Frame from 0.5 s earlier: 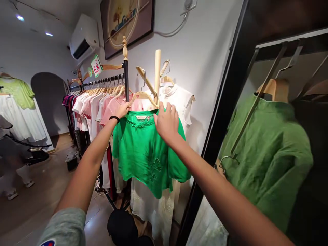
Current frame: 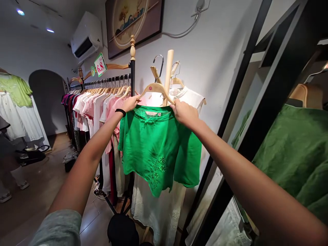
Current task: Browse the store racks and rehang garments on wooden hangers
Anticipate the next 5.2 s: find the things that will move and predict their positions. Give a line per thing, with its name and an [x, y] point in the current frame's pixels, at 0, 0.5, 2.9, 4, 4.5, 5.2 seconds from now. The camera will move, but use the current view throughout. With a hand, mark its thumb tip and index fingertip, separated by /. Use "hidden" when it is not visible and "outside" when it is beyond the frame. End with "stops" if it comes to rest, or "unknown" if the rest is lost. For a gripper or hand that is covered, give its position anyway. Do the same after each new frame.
bright green top on wooden hanger: [155, 142] [158, 149] hidden hidden hidden hidden
left hand: [136, 102]/[139, 103] [131, 104]/[125, 107] unknown
right hand: [171, 106]/[174, 106] [162, 110]/[168, 114] unknown

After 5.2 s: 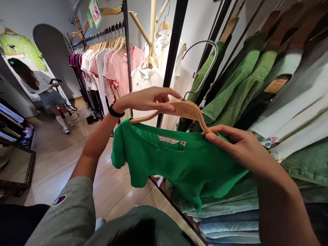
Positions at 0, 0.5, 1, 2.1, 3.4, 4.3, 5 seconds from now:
bright green top on wooden hanger: [172, 161] [148, 158] [133, 160] [152, 170] [150, 157] [146, 150] [162, 124]
left hand: [175, 110]/[181, 103] [156, 130]/[150, 131] [162, 132]/[152, 135] [178, 124]/[170, 128] [177, 117]/[165, 125] [173, 101]/[167, 109] [201, 57]/[192, 70]
right hand: [202, 133]/[201, 136] [177, 131]/[172, 131] [191, 78]/[187, 88] [179, 68]/[189, 77] [198, 44]/[175, 72] [197, 65]/[196, 70] [212, 76]/[213, 73]

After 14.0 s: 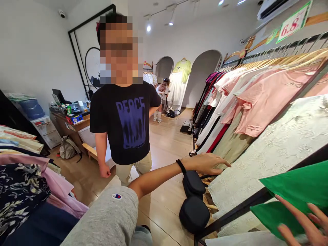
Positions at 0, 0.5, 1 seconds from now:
left hand: [222, 171]/[230, 167] [222, 172]/[226, 174] [218, 205]/[221, 206]

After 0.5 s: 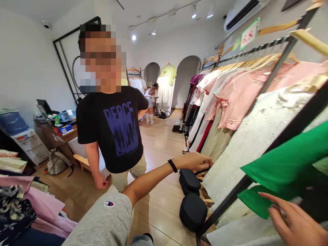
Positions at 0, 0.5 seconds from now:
left hand: [207, 166]/[211, 168] [208, 199]/[210, 200]

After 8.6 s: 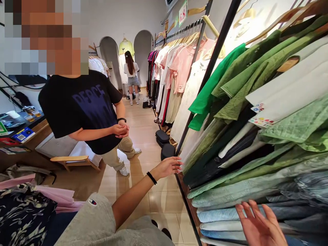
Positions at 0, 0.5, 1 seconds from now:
left hand: [178, 164]/[180, 160] [175, 165]/[178, 157] [191, 183]/[192, 176]
right hand: [252, 212]/[261, 206] [248, 208]/[257, 200] outside

